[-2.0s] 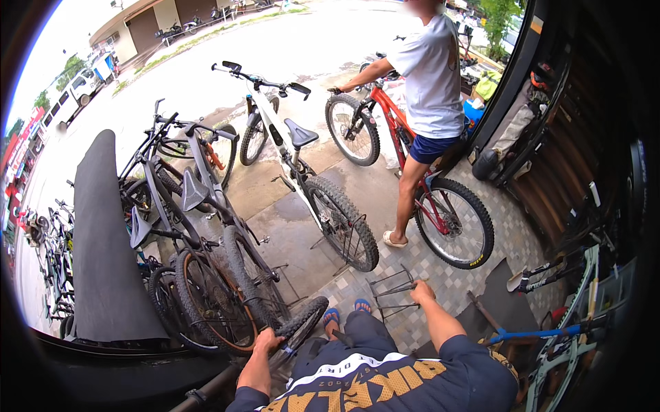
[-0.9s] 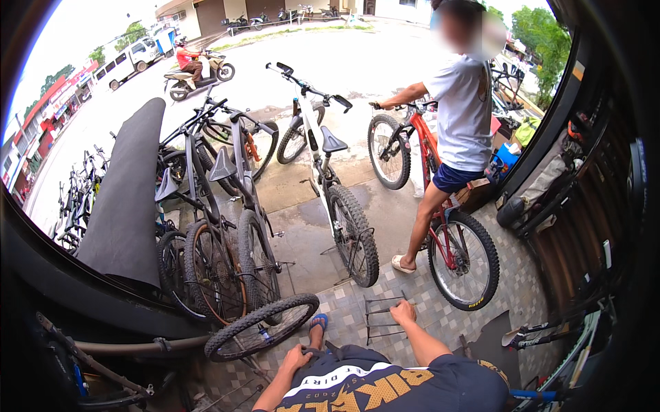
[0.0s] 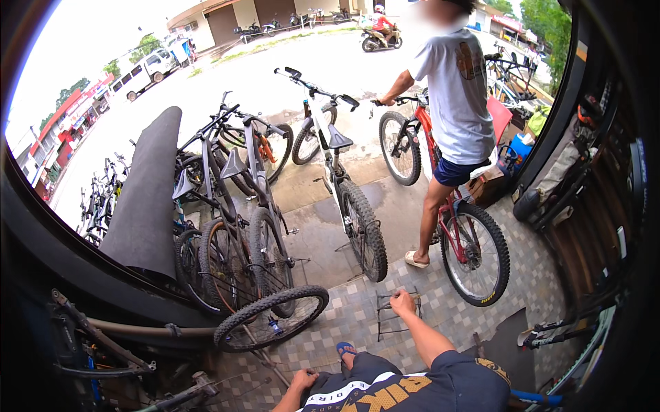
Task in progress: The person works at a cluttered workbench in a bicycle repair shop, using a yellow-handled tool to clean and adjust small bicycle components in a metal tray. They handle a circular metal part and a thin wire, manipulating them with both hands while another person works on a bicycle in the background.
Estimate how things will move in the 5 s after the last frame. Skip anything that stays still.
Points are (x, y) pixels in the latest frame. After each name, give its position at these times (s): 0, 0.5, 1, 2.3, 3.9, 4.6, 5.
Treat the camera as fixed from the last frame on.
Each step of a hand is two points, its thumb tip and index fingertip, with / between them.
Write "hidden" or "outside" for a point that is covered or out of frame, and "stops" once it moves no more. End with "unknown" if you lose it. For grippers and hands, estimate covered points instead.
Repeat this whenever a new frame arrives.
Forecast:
left hand: (320, 375)/(313, 373) (317, 369)/(312, 377) (301, 408)/(302, 409) outside unknown
right hand: (391, 298)/(395, 295) (389, 305)/(399, 282) (327, 383)/(329, 379) outside outside unknown

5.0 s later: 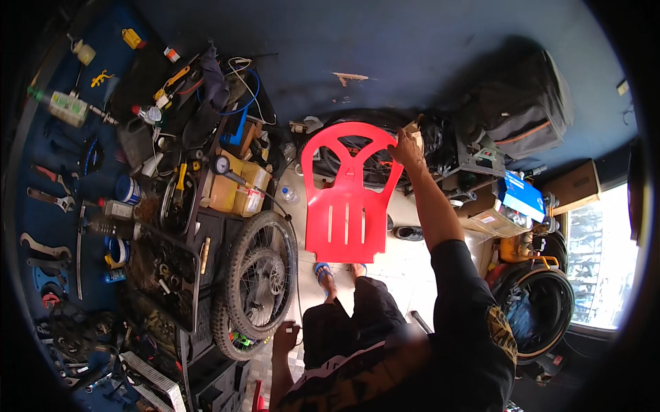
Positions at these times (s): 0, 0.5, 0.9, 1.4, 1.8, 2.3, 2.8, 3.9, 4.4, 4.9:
red plastic chair: (349, 198) (361, 212) (400, 213) (131, 203) stops
tire inflator with gauge and hose: (222, 165) (222, 165) (222, 165) (222, 165) (222, 165) (222, 165) (226, 166) (192, 289) (190, 384) (194, 370)
left hand: (299, 326)/(293, 322) (308, 336)/(306, 336) (297, 314)/(296, 316) (302, 309)/(298, 309) (268, 290)/(270, 294) (270, 276)/(272, 280) (270, 270)/(272, 272) (233, 278)/(240, 306) (201, 376)/(192, 387) (202, 364)/(196, 372)
right hand: (387, 145)/(398, 128) (415, 173)/(417, 169) (458, 174)/(460, 171) (392, 192)/(404, 165) (330, 227)/(334, 207) (328, 209)/(334, 192) (263, 182)/(262, 167) (283, 266)/(263, 271) (242, 220)/(235, 219) (250, 204)/(244, 197)

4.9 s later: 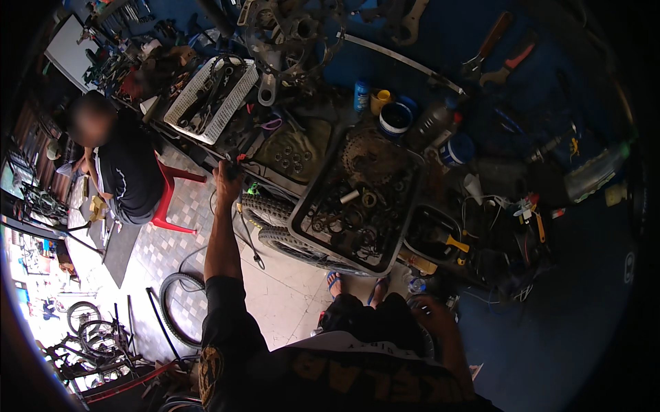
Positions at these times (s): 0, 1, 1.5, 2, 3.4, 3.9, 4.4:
tire inflator with gauge and hose: (233, 168) (245, 179) stops
left hand: (239, 174)/(229, 162) (426, 253)/(423, 244) (426, 240)/(420, 232) (415, 242)/(413, 234) (414, 237)/(409, 232) (415, 238)/(413, 239) (414, 236)/(414, 235)
right hand: (412, 312)/(418, 300) (454, 249)/(453, 234) (460, 235)/(462, 226) (445, 240)/(445, 230) (443, 247)/(442, 242) (449, 241)/(446, 235) (450, 236)/(449, 229)

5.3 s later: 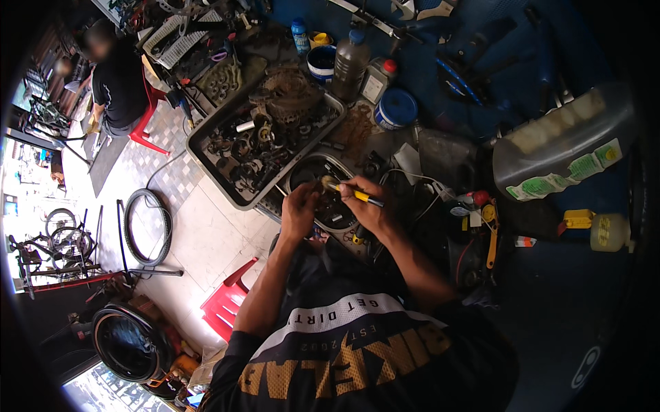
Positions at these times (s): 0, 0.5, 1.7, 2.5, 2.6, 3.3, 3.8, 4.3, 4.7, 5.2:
yellow-handled brush: (357, 194) (369, 190) (363, 207) (365, 198) (363, 204) (356, 207) (364, 203) (351, 200) (361, 191) (363, 194)
right hand: (337, 186)/(341, 186) (352, 185)/(358, 187) (353, 209)/(355, 203) (351, 195)/(356, 195) (351, 201)/(356, 197) (339, 206)/(341, 202) (349, 203)/(353, 196) (334, 193)/(335, 186) (340, 185)/(344, 188) (343, 184)/(348, 187)

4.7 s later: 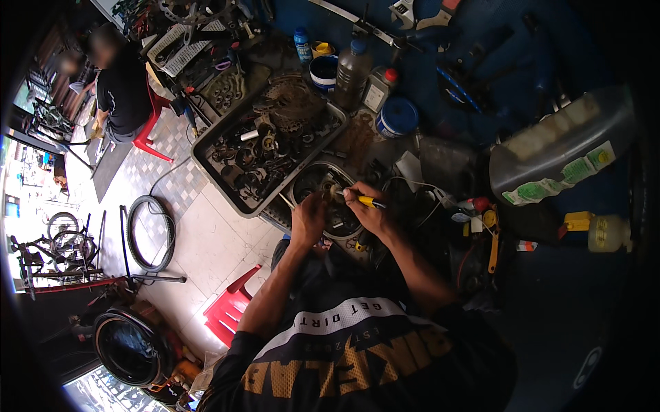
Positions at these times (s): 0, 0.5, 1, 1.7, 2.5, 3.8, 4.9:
yellow-handled brush: (363, 199) (365, 201) (361, 210) (359, 217) (363, 224) hidden (367, 228)
purple-handled scissors: (221, 65) (221, 65) (221, 65) (221, 65) (221, 65) (230, 67) (341, 166)
left hand: (324, 200)/(321, 195) (322, 195)/(319, 188) (316, 192)/(323, 188) (319, 200)/(326, 199) (329, 200)/(323, 202) (337, 230)/(344, 224) (322, 192)/(320, 192)
right hand: (343, 193)/(347, 195) (345, 192)/(351, 195) (347, 208)/(353, 201) (341, 217)/(341, 207) (367, 221)/(351, 210) (234, 79)/(225, 70) (358, 179)/(350, 173)

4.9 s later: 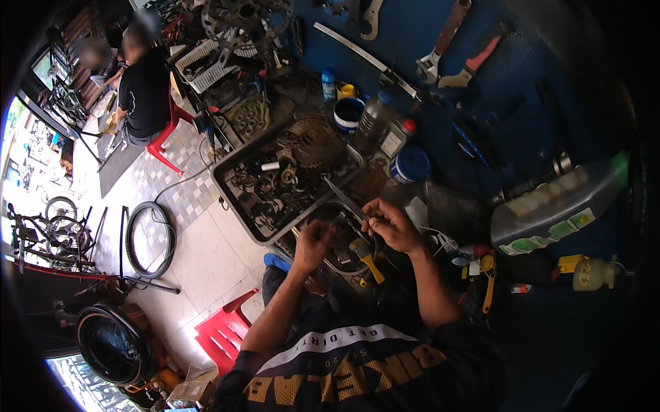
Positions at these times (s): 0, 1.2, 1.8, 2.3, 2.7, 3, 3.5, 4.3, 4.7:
purple-handled scissors: (356, 208) (356, 231) (350, 231) (352, 233) (352, 235) (350, 236) (347, 234) (385, 266) (386, 265)
right hand: (371, 221)/(363, 214) (360, 242)/(351, 223) (359, 241)/(347, 224) (361, 245)/(348, 227) (354, 246)/(344, 229) (352, 244)/(343, 230) (352, 249)/(344, 229) (358, 242)/(346, 227) (359, 241)/(344, 228)

